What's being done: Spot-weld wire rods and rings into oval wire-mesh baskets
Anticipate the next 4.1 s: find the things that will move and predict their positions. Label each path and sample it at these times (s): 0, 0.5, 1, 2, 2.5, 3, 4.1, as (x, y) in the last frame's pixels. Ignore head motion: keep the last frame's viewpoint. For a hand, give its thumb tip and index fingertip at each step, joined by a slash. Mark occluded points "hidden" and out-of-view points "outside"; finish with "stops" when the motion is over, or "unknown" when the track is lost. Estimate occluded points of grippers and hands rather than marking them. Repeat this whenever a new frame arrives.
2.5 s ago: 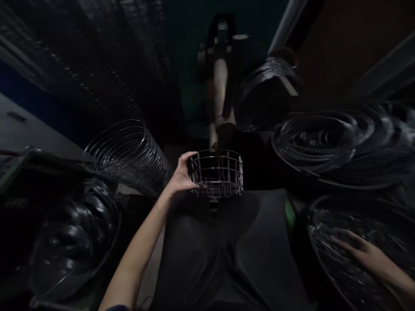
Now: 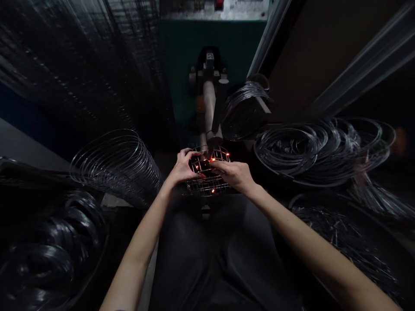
oval wire basket: (209, 171) (206, 167) (203, 165) (206, 185) (206, 183) (205, 178) (200, 171)
oval wire welding jig: (209, 178) (206, 172) (205, 173) (206, 191) (206, 189) (205, 184) (200, 176)
left hand: (204, 178)/(200, 155) (201, 166)/(198, 145) (193, 175)/(175, 149) (205, 199)/(207, 177) (206, 197)/(204, 175) (205, 190)/(203, 168) (203, 171)/(199, 147)
right hand: (214, 169)/(210, 165) (213, 158)/(212, 157) (252, 185)/(244, 190) (214, 198)/(208, 192) (222, 196)/(209, 187) (219, 187)/(209, 180) (218, 166)/(214, 165)

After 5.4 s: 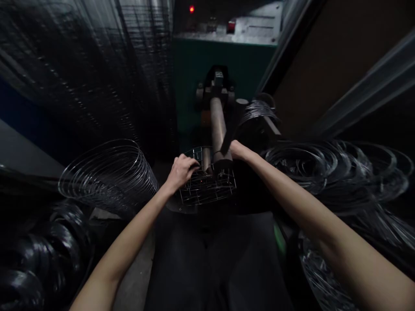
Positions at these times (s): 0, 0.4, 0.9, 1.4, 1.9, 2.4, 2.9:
oval wire basket: (206, 180) (192, 257) (34, 148) hidden hidden hidden hidden
oval wire welding jig: (209, 177) (213, 187) (218, 227) (233, 254) (224, 259) (214, 249) (216, 269)
left hand: (199, 169)/(201, 168) (185, 225)/(188, 224) (63, 162)/(68, 159) (126, 178)/(128, 170) (193, 243)/(192, 229) (187, 218)/(183, 208) (164, 239)/(183, 221)
right hand: (224, 150)/(218, 152) (228, 174)/(222, 175) (234, 220)/(229, 219) (284, 238)/(269, 238) (276, 111)/(273, 108) (283, 122)/(270, 114) (324, 201)/(310, 187)

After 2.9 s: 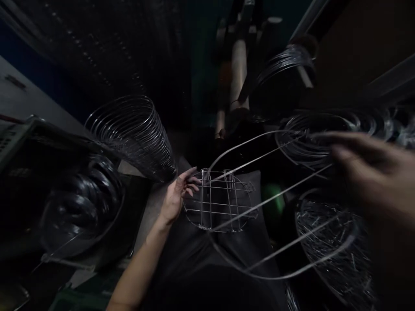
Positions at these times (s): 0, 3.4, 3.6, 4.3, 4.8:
oval wire base with crossbars: (285, 207) (224, 205) (222, 201) stops
oval wire ring: hidden (9, 241) (86, 231) (240, 212) (222, 205)
left hand: (178, 175)/(193, 169) (34, 240)/(30, 239) unknown
right hand: (333, 146)/(324, 135) (259, 211)/(262, 216) (269, 210)/(270, 210) (268, 207)/(265, 199) (258, 198)/(257, 191)

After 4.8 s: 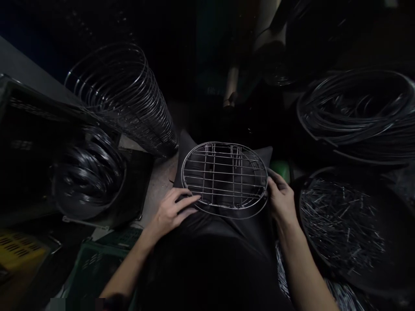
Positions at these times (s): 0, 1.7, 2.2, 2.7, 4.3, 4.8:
oval wire welding jig: (224, 175) (232, 153) (239, 151) (217, 167) (213, 161) (219, 165)
oval wire base with crossbars: (224, 178) (234, 153) (240, 151) (217, 167) (214, 161) (219, 166)
oval wire ring: (224, 181) (233, 152) (239, 150) (216, 166) (215, 162) (219, 166)
right hand: (265, 175)/(264, 168) (253, 169)/(255, 158) (251, 179)/(253, 165) (243, 190)/(257, 172) (323, 192)/(321, 189) (330, 181)/(325, 182)

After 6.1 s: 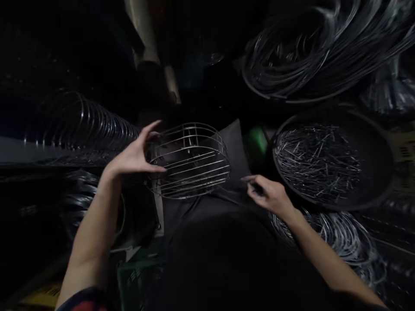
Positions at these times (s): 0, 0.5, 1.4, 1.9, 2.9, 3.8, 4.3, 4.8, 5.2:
oval wire welding jig: (190, 162) (201, 154) (192, 148) (190, 135) (186, 130) (178, 125) (171, 120) (173, 119) (173, 137)
oval wire base with crossbars: (191, 171) (201, 158) (193, 152) (191, 141) (187, 136) (180, 133) (173, 128) (175, 124) (174, 142)
oval wire ring: (188, 151) (197, 141) (186, 130) (184, 118) (178, 111) (171, 103) (163, 96) (163, 99) (165, 119)
short wire rod: (245, 180) (240, 166) (182, 145) (179, 132) (174, 125) hidden hidden hidden hidden
left hand: (166, 170)/(159, 124) (191, 172)/(172, 141) (178, 158)/(169, 135) (179, 148)/(168, 122) (176, 142)/(165, 115) (171, 130)/(158, 101) (167, 128)/(144, 92) (161, 134)/(127, 108) (166, 151)/(149, 125)
right hand: (248, 186)/(242, 184) (239, 164)/(240, 163) (189, 157)/(181, 149) (187, 143)/(178, 139) (182, 135)/(175, 132) (181, 116)/(177, 115) (183, 96)/(181, 98) (225, 157)/(226, 158) (170, 145)/(175, 145)

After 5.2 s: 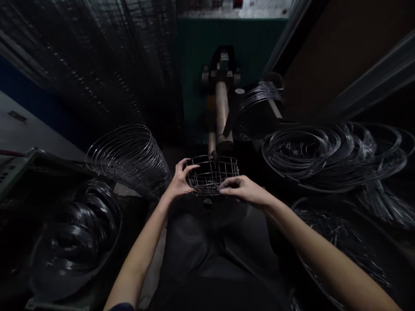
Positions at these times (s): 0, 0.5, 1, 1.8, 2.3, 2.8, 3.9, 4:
oval wire welding jig: (213, 181) (221, 184) (223, 182) (219, 174) (217, 169) (213, 159) (217, 182) (213, 185)
oval wire base with crossbars: (213, 186) (221, 189) (221, 188) (217, 181) (217, 176) (211, 165) (217, 188) (214, 190)
oval wire ring: (213, 166) (222, 168) (224, 165) (220, 158) (218, 153) (217, 148) (216, 167) (213, 170)
short wire rod: hidden hidden hidden hidden hidden hidden (305, 212) (279, 204)
left hand: (202, 191)/(198, 166) (215, 191)/(212, 166) (216, 188)/(213, 163) (214, 178)/(210, 153) (211, 169)/(207, 144) (205, 175)/(191, 148) (206, 189)/(188, 158) (208, 193)/(191, 162)
right hand: (221, 190)/(219, 190) (225, 188)/(217, 182) (226, 184)/(216, 178) (224, 170)/(217, 165) (227, 160)/(226, 159) (306, 239)/(312, 236) (303, 208)/(303, 211) (284, 208)/(281, 205)

